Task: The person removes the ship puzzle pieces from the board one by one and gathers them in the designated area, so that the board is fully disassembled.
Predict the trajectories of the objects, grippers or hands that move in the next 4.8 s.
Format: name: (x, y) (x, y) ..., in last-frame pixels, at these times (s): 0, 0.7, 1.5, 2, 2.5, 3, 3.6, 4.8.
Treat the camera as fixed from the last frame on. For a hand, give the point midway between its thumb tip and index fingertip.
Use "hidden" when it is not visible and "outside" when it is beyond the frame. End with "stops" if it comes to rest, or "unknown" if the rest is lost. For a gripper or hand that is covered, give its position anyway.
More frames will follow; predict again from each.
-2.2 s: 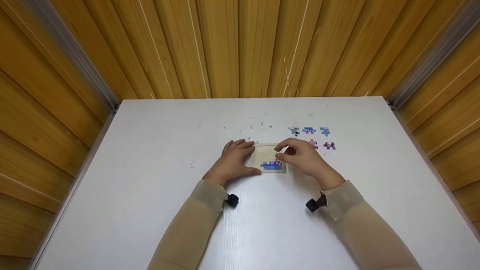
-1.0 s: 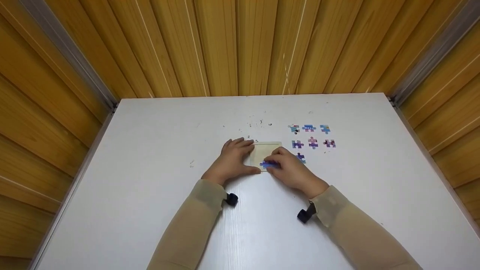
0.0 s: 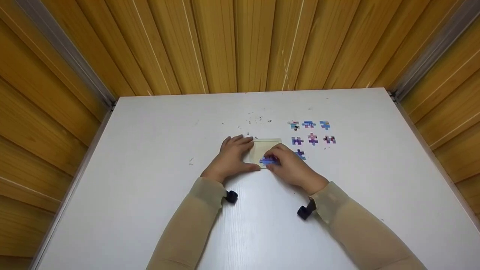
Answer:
blue-purple edge puzzle piece: (267, 161) (267, 161) (268, 159) (271, 156) (278, 158) (303, 150) (311, 149) (317, 155)
right hand: (269, 164) (270, 164) (270, 162) (273, 160) (282, 161) (308, 152) (317, 152) (322, 158)

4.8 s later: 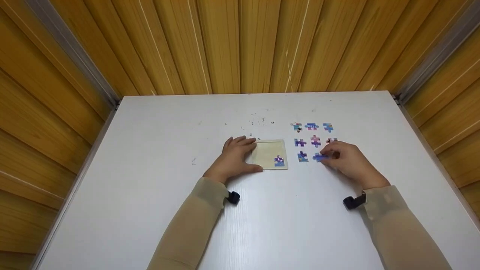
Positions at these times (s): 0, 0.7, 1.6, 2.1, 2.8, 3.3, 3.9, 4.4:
right hand: (324, 160) (325, 160) (321, 156) (307, 145) (287, 153) (283, 162) (282, 164) (282, 166)

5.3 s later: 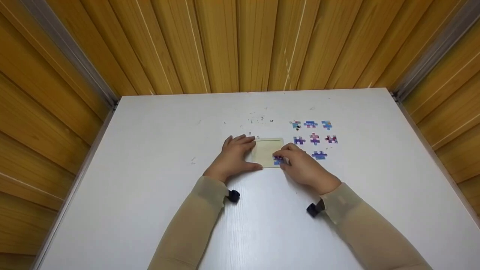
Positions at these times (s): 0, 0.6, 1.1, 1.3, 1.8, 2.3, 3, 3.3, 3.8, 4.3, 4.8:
blue-pink corner puzzle piece: (278, 160) (278, 160) (281, 161) (283, 162) (298, 164) (317, 159) (333, 153) stops
right hand: (281, 162) (281, 162) (282, 163) (284, 164) (300, 165) (318, 161) (334, 156) (338, 156) stops

